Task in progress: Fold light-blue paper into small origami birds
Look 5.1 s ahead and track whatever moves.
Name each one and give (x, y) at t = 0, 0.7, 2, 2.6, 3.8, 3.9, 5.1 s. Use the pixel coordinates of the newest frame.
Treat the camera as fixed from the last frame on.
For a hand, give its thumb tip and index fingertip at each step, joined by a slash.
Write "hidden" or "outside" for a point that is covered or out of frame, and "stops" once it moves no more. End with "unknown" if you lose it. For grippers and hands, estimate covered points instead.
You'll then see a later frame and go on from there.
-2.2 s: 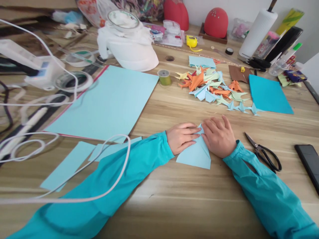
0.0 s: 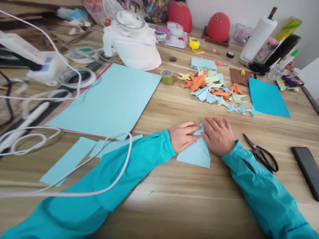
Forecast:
left hand: (196, 142)/(201, 138) (195, 142)/(201, 138) (196, 142)/(201, 138) (196, 143)/(201, 139) (197, 143)/(200, 133) (198, 143)/(200, 133) (185, 159)/(186, 157)

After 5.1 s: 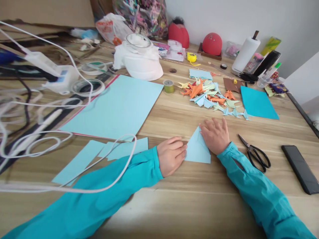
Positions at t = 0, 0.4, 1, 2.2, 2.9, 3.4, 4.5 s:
left hand: (186, 157)/(187, 156) (182, 156)/(183, 156) (199, 136)/(199, 135) (199, 135)/(198, 134) (200, 133)/(199, 132) (199, 135)/(197, 135) (193, 152)/(193, 150)

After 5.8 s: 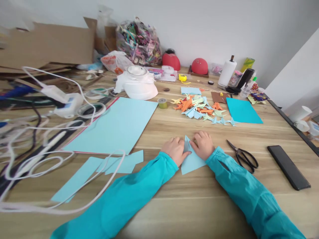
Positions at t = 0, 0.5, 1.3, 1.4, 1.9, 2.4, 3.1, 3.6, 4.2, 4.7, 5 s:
folded light-blue origami paper: (191, 158) (191, 153) (192, 148) (192, 148) (191, 144) (190, 152) (191, 154) (201, 146) (192, 152) stops
left hand: (190, 152)/(182, 147) (186, 146)/(185, 134) (187, 139)/(185, 140) (188, 139)/(186, 138) (192, 126)/(191, 126) (197, 132)/(197, 136) (198, 133)/(198, 139) (194, 138)/(194, 143) (199, 135)/(196, 137) (200, 134)/(198, 141) (199, 136)/(197, 141)
right hand: (191, 142)/(193, 141) (190, 143)/(192, 136) (193, 135)/(197, 131) (193, 136)/(197, 137) (193, 136)/(198, 136) (195, 132)/(196, 132) (196, 132)/(198, 133) (214, 120)/(215, 124) (200, 128)/(202, 131) (198, 130)/(200, 133) (202, 125)/(200, 133)

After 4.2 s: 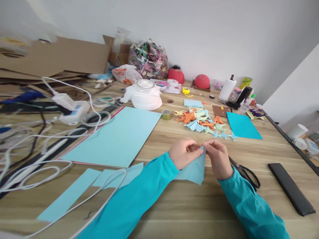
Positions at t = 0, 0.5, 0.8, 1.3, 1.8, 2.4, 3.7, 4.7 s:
left hand: (202, 150)/(199, 152) (203, 149)/(201, 156) (203, 151)/(200, 156) (203, 157)/(196, 164) (205, 160)/(198, 165) (203, 145)/(202, 146) (203, 145)/(201, 147) (201, 147)/(198, 152)
right hand: (204, 143)/(205, 146) (202, 145)/(204, 148) (206, 141)/(203, 149) (207, 142)/(207, 145) (207, 141)/(207, 145) (201, 148)/(200, 152) (197, 151)/(198, 158) (201, 147)/(199, 152)

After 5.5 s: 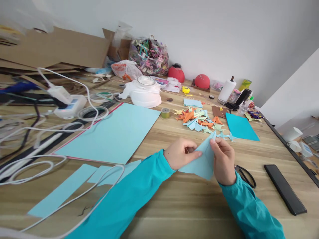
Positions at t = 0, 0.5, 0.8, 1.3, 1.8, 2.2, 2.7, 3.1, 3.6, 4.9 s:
folded light-blue origami paper: (203, 160) (198, 170) (199, 164) (199, 159) (196, 143) (194, 150) (195, 148) stops
left hand: (202, 153)/(195, 160) (206, 158)/(193, 165) (203, 150)/(191, 160) (202, 154)/(198, 158) (193, 143)/(197, 144) (189, 156)/(190, 156) (189, 155)/(189, 155) (188, 150)/(188, 152) (188, 151)/(187, 153) (188, 151)/(187, 154)
right hand: (212, 140)/(210, 143) (215, 140)/(210, 141) (214, 137)/(211, 131) (215, 140)/(211, 141) (201, 145)/(197, 146) (199, 156)/(195, 159) (200, 156)/(198, 156) (200, 152)/(200, 156) stops

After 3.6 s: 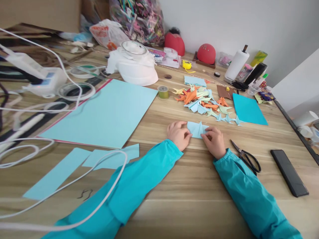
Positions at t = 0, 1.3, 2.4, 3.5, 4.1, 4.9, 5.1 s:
left hand: (191, 134)/(189, 136) (190, 135)/(189, 138) (191, 137)/(197, 130) (193, 135)/(197, 131) (192, 136)/(199, 131) (197, 137)/(199, 131) (196, 136)/(199, 130)

